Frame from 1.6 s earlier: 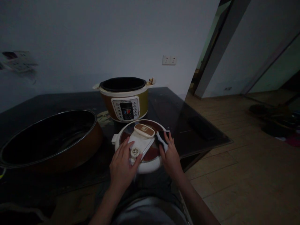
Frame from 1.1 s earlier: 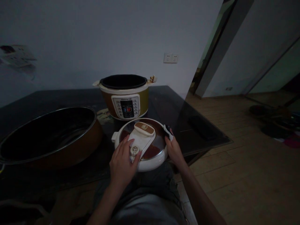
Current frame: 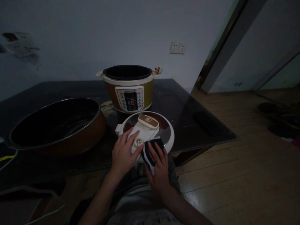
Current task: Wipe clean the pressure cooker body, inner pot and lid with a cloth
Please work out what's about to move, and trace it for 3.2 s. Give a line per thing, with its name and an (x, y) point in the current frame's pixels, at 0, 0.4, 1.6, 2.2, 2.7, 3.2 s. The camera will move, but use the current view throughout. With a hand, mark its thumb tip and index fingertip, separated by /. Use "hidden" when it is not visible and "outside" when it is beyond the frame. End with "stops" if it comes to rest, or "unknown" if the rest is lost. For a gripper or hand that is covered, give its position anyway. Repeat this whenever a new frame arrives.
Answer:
white and brown pressure cooker lid: (146, 134) (147, 135) (147, 135) (147, 135) (150, 135) (153, 129)
black and white cloth: (152, 151) (142, 169) (169, 146) (164, 142) (163, 142) (159, 142)
left hand: (142, 144)/(139, 132) (141, 144)/(139, 132) (141, 143)/(139, 132) (142, 143)/(140, 132) (146, 144)/(144, 132) (149, 149)/(142, 125)
right hand: (148, 163)/(147, 148) (144, 176)/(134, 171) (163, 153)/(173, 139) (159, 150)/(161, 136) (160, 151)/(159, 137) (167, 138)/(164, 134)

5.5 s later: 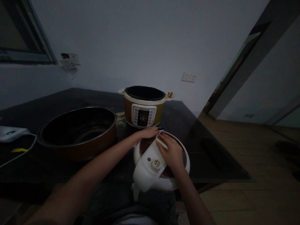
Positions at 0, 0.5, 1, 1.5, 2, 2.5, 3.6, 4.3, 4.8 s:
black and white cloth: hidden (149, 133) (136, 140) (156, 131) (148, 141) (137, 147) (135, 152) (146, 148) (147, 147)
right hand: (159, 142)/(159, 135) (159, 142)/(159, 135) (158, 142)/(159, 135) (158, 142)/(158, 135) (158, 141)/(158, 134) (158, 141)/(158, 134) (158, 140)/(158, 134) (158, 137)/(158, 132) (162, 137)/(159, 130)

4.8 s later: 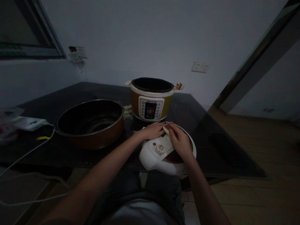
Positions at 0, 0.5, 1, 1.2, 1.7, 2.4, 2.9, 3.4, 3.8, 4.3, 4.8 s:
black and white cloth: (154, 140) (155, 139) (155, 138) (145, 148) (143, 146) (146, 141) (142, 150) (148, 146) (155, 131) (153, 139) (149, 156)
left hand: (166, 132)/(172, 126) (167, 131)/(172, 126) (154, 136)/(159, 130) (142, 145)/(145, 137) (142, 149)/(141, 139) (143, 150)/(146, 135) (136, 159)/(142, 143) (145, 156)/(148, 139) (151, 135)/(157, 128) (149, 135)/(159, 133) (144, 165)/(152, 151)
right hand: (170, 130)/(167, 123) (182, 141)/(178, 131) (177, 145)/(176, 135) (176, 145)/(176, 135) (176, 145)/(175, 136) (176, 142)/(176, 134) stops

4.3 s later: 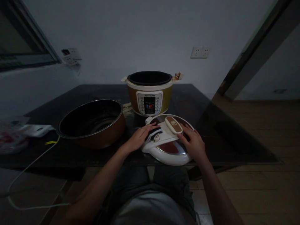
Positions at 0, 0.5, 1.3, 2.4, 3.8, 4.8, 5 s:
black and white cloth: (154, 133) (153, 150) (169, 141) (165, 127) (183, 145) (163, 135) (151, 112)
left hand: (150, 129)/(160, 127) (148, 160)/(155, 146) (169, 135)/(165, 125) (167, 132)/(166, 125) (187, 149)/(186, 135) (151, 139)/(163, 130) (151, 118)/(153, 113)
right hand: (178, 134)/(178, 126) (179, 134)/(178, 126) (179, 134)/(178, 126) (179, 134)/(178, 126) (185, 132)/(180, 125) stops

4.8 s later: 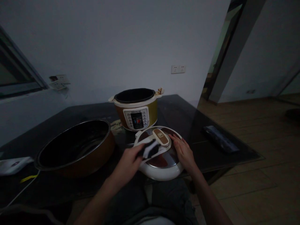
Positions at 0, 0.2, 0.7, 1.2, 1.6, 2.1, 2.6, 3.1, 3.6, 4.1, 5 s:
black and white cloth: (150, 149) (137, 128) (152, 129) (169, 132) (171, 138) (170, 161) (143, 122) (162, 130) (165, 138) (161, 130) (156, 136)
left hand: (139, 155)/(150, 144) (138, 134)/(140, 128) (157, 125)/(159, 127) (170, 135)/(168, 136) (171, 144)/(170, 144) (169, 165)/(170, 159) (146, 124)/(147, 125) (165, 132)/(165, 129) (174, 154)/(176, 141) (164, 131)/(164, 130) (161, 140)/(154, 127)

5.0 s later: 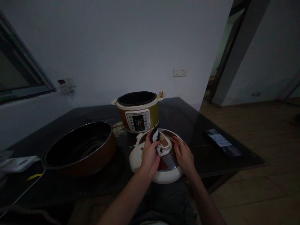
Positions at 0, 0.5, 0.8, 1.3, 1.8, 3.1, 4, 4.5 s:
black and white cloth: (156, 139) (157, 129) (164, 129) (176, 140) (166, 159) (126, 172) (153, 140) (152, 145)
left hand: (161, 142)/(154, 130) (160, 133)/(159, 126) (167, 129)/(167, 131) (177, 144)/(174, 142) (163, 164)/(164, 163) (129, 157)/(134, 156) (161, 138)/(158, 132) (162, 134)/(162, 140)
right hand: (176, 144)/(172, 138) (176, 145)/(171, 139) (176, 145)/(171, 138) (178, 145)/(175, 138) (177, 143)/(172, 139) (181, 136)/(178, 131) (172, 133)/(174, 141) (173, 132)/(175, 141)

